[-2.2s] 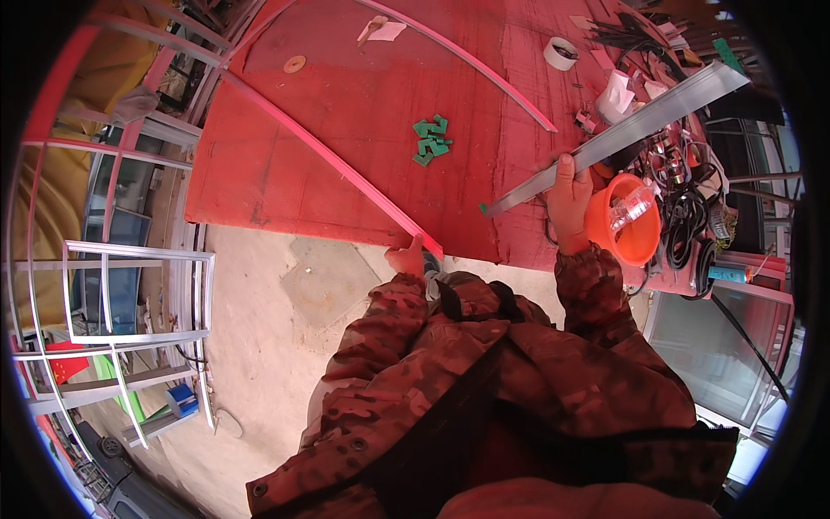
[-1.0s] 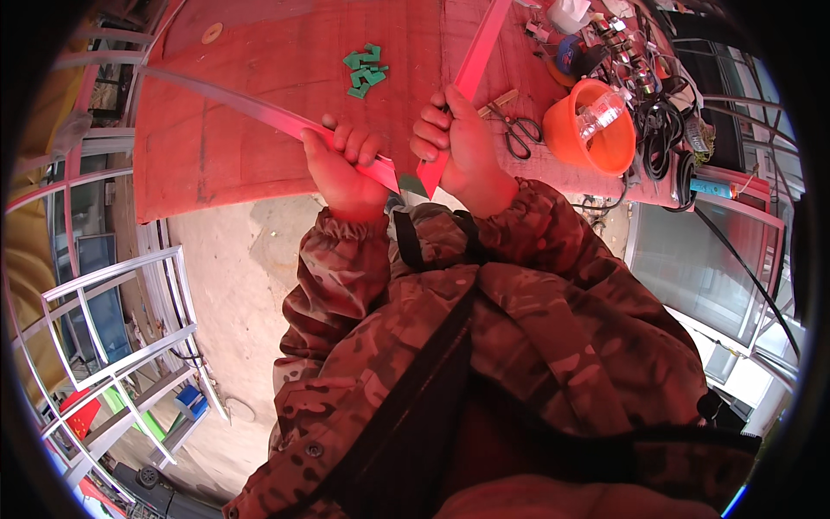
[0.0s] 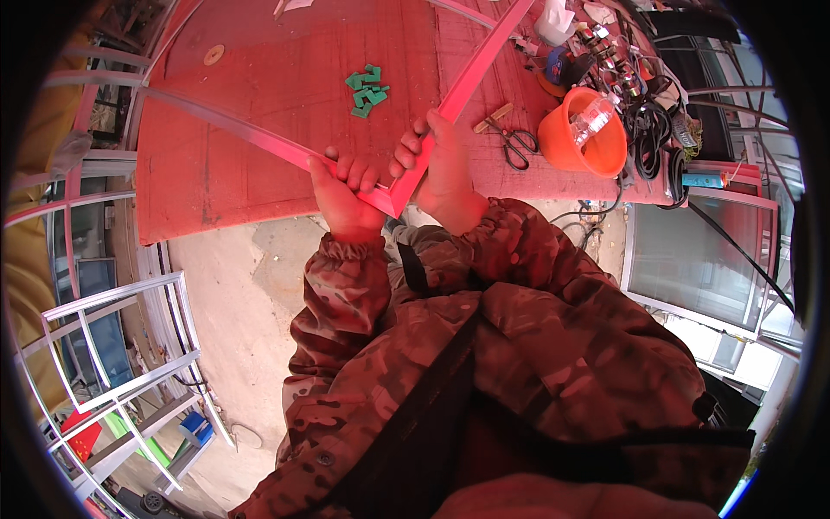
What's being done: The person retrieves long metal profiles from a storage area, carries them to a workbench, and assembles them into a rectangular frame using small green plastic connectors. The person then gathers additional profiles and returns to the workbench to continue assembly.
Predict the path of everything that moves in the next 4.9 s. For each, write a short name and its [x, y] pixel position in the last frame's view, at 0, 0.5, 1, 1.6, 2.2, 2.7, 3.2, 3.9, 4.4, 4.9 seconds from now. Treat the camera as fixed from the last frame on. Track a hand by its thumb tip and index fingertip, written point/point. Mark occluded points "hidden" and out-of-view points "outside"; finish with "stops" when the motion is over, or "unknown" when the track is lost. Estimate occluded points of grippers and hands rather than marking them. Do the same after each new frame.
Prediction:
aluminium profile with green corner connectors: [477, 67] [369, 160] [318, 239] [253, 347] [250, 361] [225, 355] [178, 373] [132, 414] [113, 407] [156, 390]
three-sided aluminium frame: [240, 128] [145, 201] [135, 247] [159, 319] [148, 351] [140, 354] [94, 390] hidden hidden hidden
left hand: [305, 157]/[330, 154] [299, 260]/[290, 224] [234, 317]/[233, 302] [278, 315]/[292, 311] [275, 330]/[295, 327] [255, 326]/[273, 319] [209, 346]/[225, 330] [157, 381]/[166, 358] [137, 374]/[139, 347] [132, 431]/[111, 398]
right hand: [435, 106]/[419, 125] [377, 177]/[358, 155] [390, 116]/[382, 138] [308, 212]/[319, 237] [297, 223]/[307, 249] [281, 235]/[293, 263] [221, 243]/[237, 271] [147, 260]/[176, 291] [110, 245]/[126, 273] [238, 145]/[251, 197]

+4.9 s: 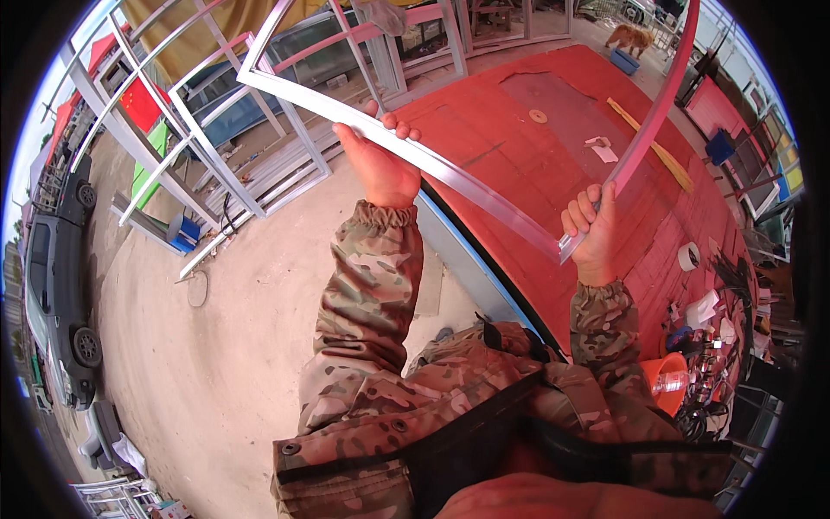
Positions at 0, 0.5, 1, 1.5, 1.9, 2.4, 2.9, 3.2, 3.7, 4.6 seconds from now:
aluminium profile with green corner connectors: [421, 157] [452, 182] [452, 183] [437, 225] [330, 227] [242, 196] [230, 157] [197, 187] [194, 176] [199, 127]
three-sided aluminium frame: [272, 23] [310, 29] [301, 28] [151, 70] [90, 258] [166, 241] [177, 210] [168, 236] [169, 231] [159, 170]
left hand: [333, 127]/[379, 107] [267, 122]/[291, 105] [271, 127]/[285, 127] [183, 128]/[207, 121] [108, 267]/[122, 258] [134, 230]/[147, 228] [119, 216]/[132, 210] [117, 227]/[126, 224] [120, 227]/[129, 222] [111, 165]/[119, 163]
right hand: [614, 182]/[596, 198] [670, 219]/[643, 229] [683, 224]/[656, 234] [674, 185]/[639, 190] [494, 75]/[474, 92] [301, 94]/[308, 96] [273, 62]/[274, 68] [256, 57]/[254, 68] [257, 63]/[254, 72] [250, 34]/[248, 42]

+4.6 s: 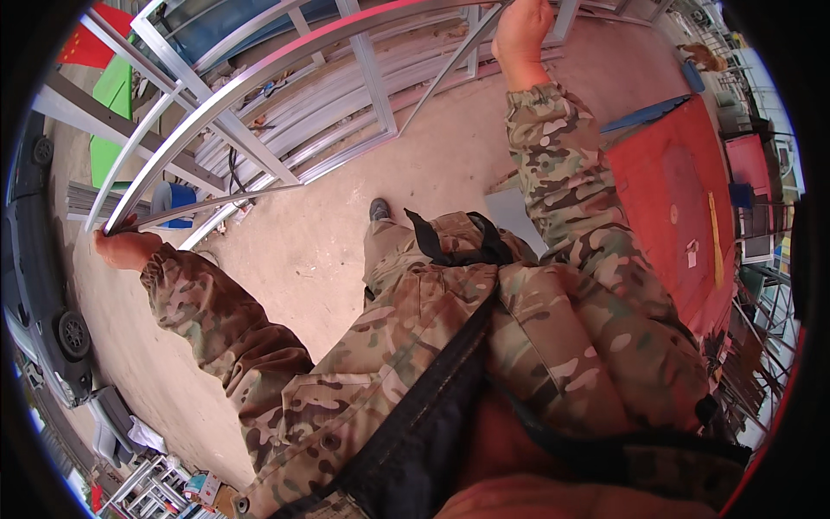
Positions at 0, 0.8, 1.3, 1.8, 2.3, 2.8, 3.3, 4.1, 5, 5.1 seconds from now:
aluminium profile with green corner connectors: [348, 158] [425, 161] hidden hidden hidden hidden hidden hidden hidden hidden
three-sided aluminium frame: [207, 204] [419, 28] hidden hidden hidden hidden hidden hidden hidden hidden
bunch of green plastic corner connectors: [659, 338] [659, 338] [659, 338] [659, 338] [662, 337] [664, 322] [661, 320] [661, 328] [665, 311] [665, 311]
left hand: [94, 230]/[108, 212] [288, 55]/[279, 63] [554, 160]/[540, 150] [632, 306]/[643, 298] [647, 317]/[651, 325] [657, 304]/[655, 305] [655, 294]/[651, 297] [646, 323]/[654, 317] [657, 300]/[655, 297] [658, 299]/[655, 297]
right hand: outside [521, 231]/[514, 235] [532, 363]/[521, 361] [547, 384]/[540, 382] [641, 343]/[650, 345] [643, 334]/[647, 334] [642, 339]/[642, 340] [642, 340]/[643, 342] [645, 347]/[640, 343] [645, 347]/[640, 344]

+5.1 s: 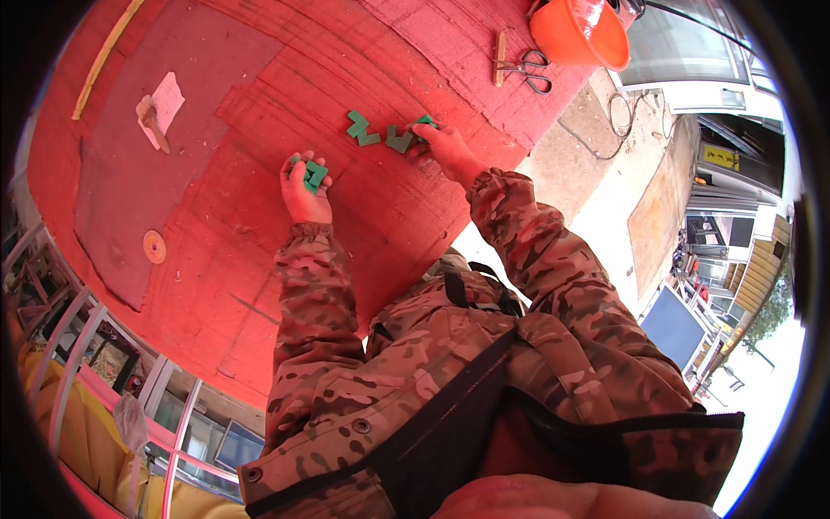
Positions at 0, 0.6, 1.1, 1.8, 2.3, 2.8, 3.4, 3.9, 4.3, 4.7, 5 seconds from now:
bunch of green plastic corner connectors: [313, 174] [309, 181] [309, 178] [309, 177] [307, 178] [310, 178] [319, 174] [338, 170] [366, 135] [393, 137] [400, 135]
left hand: [297, 164]/[295, 154] [287, 173]/[300, 156] [285, 171]/[303, 152] [299, 172]/[303, 153] [298, 173]/[302, 154] [293, 170]/[304, 154] [300, 166]/[312, 151] [314, 161]/[330, 152] [324, 146]/[323, 134] [378, 132]/[371, 104] [401, 142]/[391, 119]
right hand: [415, 126]/[409, 131] [413, 133]/[415, 128] [399, 155]/[399, 129] [417, 149]/[423, 118] [420, 152]/[420, 114] [420, 154]/[415, 133] [351, 175]/[340, 147] [345, 174]/[344, 152] [394, 140]/[401, 119] [427, 176]/[435, 134] [404, 147]/[410, 121]

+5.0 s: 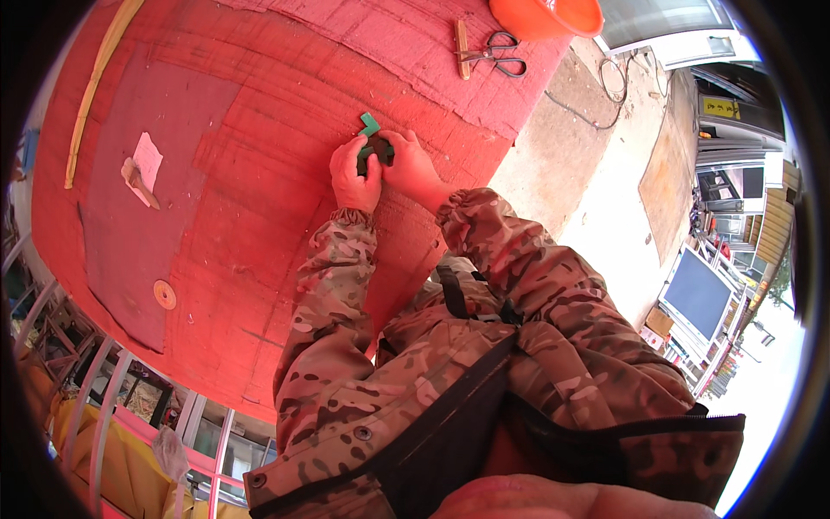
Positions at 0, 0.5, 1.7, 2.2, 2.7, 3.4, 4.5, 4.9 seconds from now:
bunch of green plastic corner connectors: [375, 149] [366, 156] [432, 26] outside outside outside hidden hidden
left hand: [377, 157]/[362, 135] [386, 180]/[351, 146] [413, 7]/[407, 4] [373, 97]/[346, 89] [386, 120]/[373, 111] [505, 75]/[500, 45] [517, 25]/[509, 14] [600, 59]/[594, 57]
right hand: [382, 161]/[385, 132] [380, 147]/[366, 117] [426, 12]/[417, 19] [488, 26]/[479, 20] [527, 122]/[518, 122] [588, 137]/[581, 137] [632, 123]/[625, 124] [670, 142]/[664, 142]

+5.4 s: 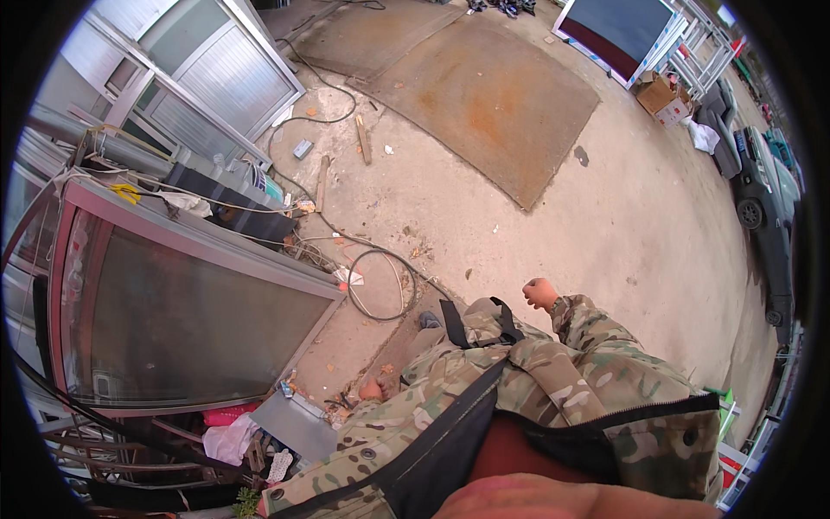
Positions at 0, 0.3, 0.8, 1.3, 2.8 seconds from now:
left hand: [376, 377]/[379, 380] [332, 229]/[335, 233] [335, 167]/[337, 171] [300, 40]/[303, 43] outside
right hand: [524, 290]/[524, 295] [513, 224]/[515, 230] [431, 47]/[434, 53] [415, 20]/[417, 24] outside

